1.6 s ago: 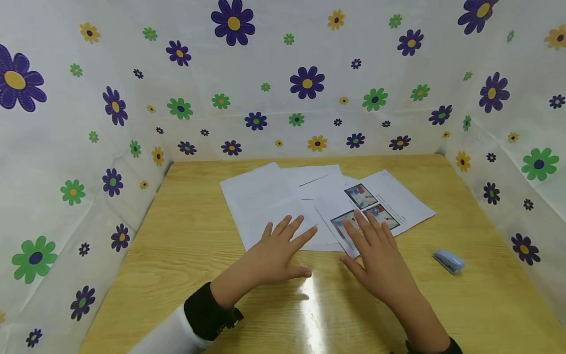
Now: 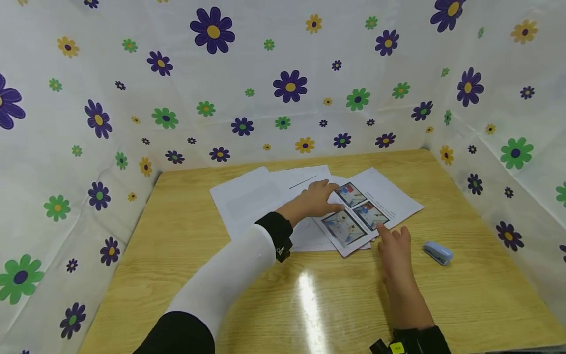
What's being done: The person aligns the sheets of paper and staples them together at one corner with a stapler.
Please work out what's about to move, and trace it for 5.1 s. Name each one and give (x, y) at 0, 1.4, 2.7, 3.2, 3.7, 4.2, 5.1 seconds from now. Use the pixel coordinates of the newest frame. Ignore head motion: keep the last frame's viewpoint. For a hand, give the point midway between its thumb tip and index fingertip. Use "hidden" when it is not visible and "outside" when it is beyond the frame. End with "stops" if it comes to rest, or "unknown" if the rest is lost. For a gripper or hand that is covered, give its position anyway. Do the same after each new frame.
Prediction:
paper sheet with three printed photos: (363, 207) (358, 211) (363, 202) (359, 207) (350, 211) (326, 214) (311, 231)
left hand: (330, 195) (319, 185) (318, 188) (314, 197) (302, 208) (279, 216) (263, 232)
right hand: (379, 221) (373, 218) (375, 207) (375, 208) (366, 204) (345, 204) (329, 217)

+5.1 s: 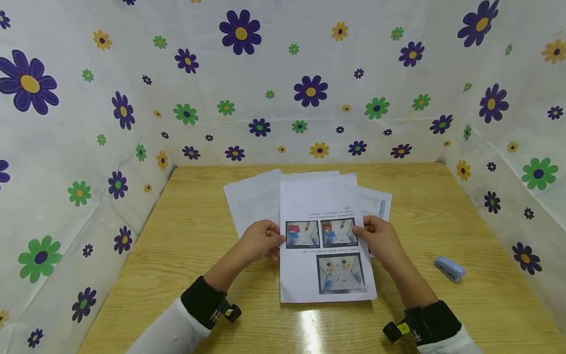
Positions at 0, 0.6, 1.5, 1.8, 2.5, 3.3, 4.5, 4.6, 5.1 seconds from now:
paper sheet with three printed photos: (324, 236) (321, 245) (320, 249) (320, 250) (318, 251) (310, 250) stops
left hand: (275, 233) (275, 240) (275, 243) (274, 245) (272, 246) (265, 238) (219, 216) (220, 216) (225, 222)
right hand: (342, 223) (338, 230) (336, 233) (336, 233) (340, 233) (339, 221) (292, 188) (289, 186) (283, 186)

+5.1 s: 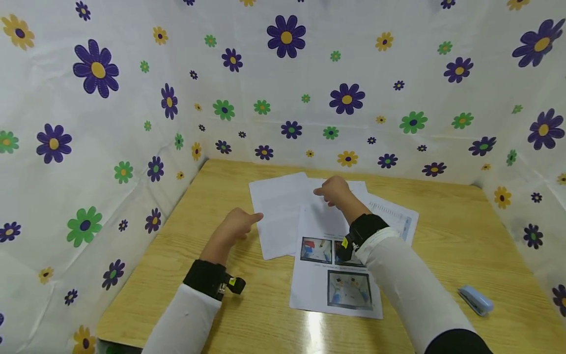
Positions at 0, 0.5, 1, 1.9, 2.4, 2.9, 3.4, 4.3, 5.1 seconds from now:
blank white paper sheet: (282, 213) (282, 213) (282, 213) (282, 213) (283, 212) (284, 215) (289, 206) (286, 184) (302, 160)
left hand: (250, 217) (251, 216) (254, 210) (247, 200) (251, 203) (252, 207) (253, 201) (247, 180) (255, 160)
right hand: (308, 189) (305, 198) (302, 202) (305, 202) (306, 200) (306, 194) (306, 191) (307, 175) (326, 155)

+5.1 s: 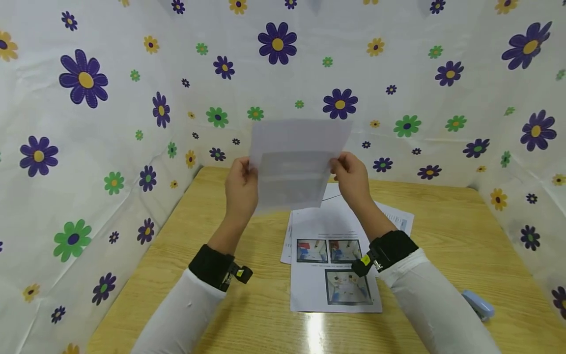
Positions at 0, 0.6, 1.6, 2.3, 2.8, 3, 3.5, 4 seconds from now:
blank white paper sheet: (295, 165) (315, 182) (334, 229) (334, 244) (333, 253) (333, 256) (334, 259) (335, 260)
left hand: (249, 166) (268, 178) (287, 215) (288, 234) (286, 242) (285, 244) (287, 247) (288, 249)
right hand: (320, 160) (344, 173) (360, 211) (358, 226) (354, 233) stops

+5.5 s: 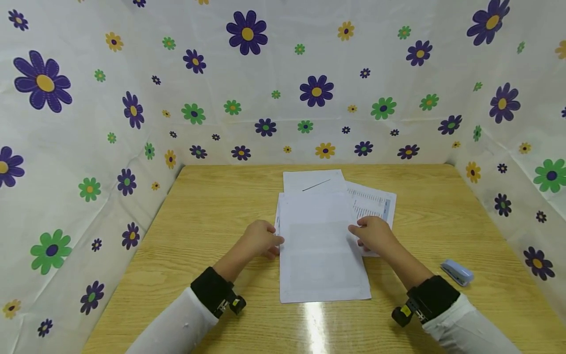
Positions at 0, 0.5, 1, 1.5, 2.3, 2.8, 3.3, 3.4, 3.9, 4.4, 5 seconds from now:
left hand: (271, 233) (272, 232) (272, 232) (271, 226) (269, 200) (271, 193) (273, 185) (272, 184) (274, 184) stops
right hand: (341, 223) (340, 224) (340, 225) (346, 218) (346, 196) (340, 189) stops

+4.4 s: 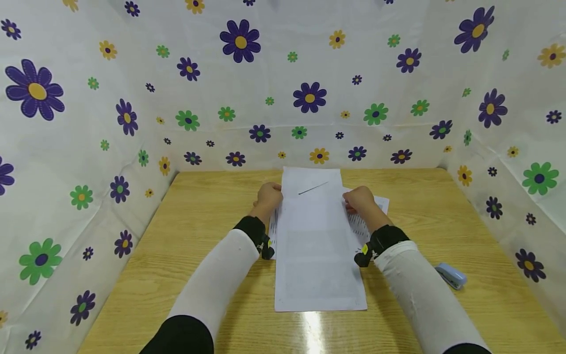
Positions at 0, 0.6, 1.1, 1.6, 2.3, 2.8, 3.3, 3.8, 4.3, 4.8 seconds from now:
paper sheet with two black lines: (312, 188) (312, 188) (313, 191) (315, 190) (314, 175) (311, 153) (314, 166) (314, 195) (313, 229) (312, 244)
left hand: (273, 191) (272, 187) (273, 185) (275, 184) (271, 166) (264, 145) (264, 155) (264, 184) (266, 213) (266, 228)
right hand: (334, 195) (332, 196) (334, 189) (336, 180) (336, 164) (337, 147) (342, 154) (341, 179) (337, 209) (334, 223)

